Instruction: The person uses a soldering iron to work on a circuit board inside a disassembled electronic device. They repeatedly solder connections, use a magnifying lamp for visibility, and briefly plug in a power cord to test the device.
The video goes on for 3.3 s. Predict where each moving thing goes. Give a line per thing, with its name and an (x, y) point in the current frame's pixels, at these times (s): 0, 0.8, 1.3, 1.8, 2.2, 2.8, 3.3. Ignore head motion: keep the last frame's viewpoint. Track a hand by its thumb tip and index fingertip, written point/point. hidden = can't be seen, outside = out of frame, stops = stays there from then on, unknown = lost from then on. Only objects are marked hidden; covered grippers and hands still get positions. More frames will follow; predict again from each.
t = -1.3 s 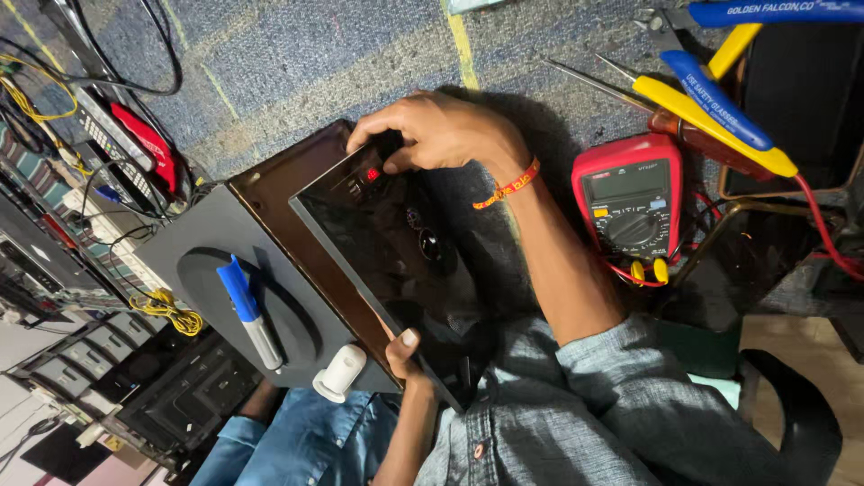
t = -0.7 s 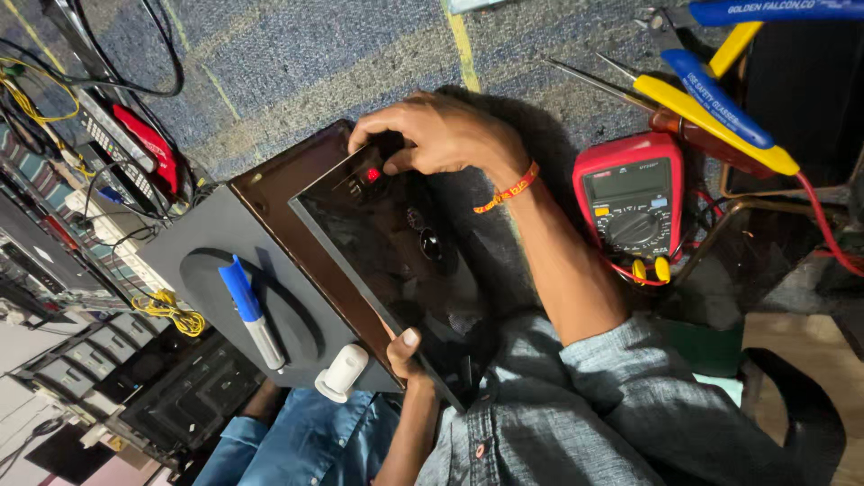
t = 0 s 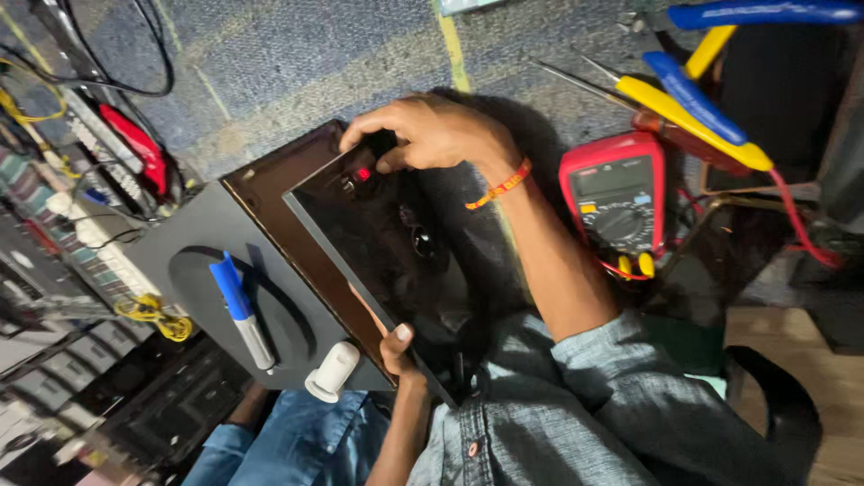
black speaker front panel: (385, 267) outside outside outside stops
black smartphone: (722, 263) (722, 263) (722, 263) (722, 263) (801, 299) (818, 271) (809, 275)
left hand: (404, 331)/(411, 307) (433, 455)/(346, 403) (444, 474)/(441, 440) (474, 481)/(477, 451) outside/(484, 462) outside/(491, 458) (492, 484)/(499, 452)
right hand: (382, 176)/(346, 144) (476, 335)/(482, 272) (512, 393)/(527, 337) (710, 406)/(769, 381) (757, 412)/(772, 390) (729, 375)/(797, 366) (721, 383)/(793, 367)

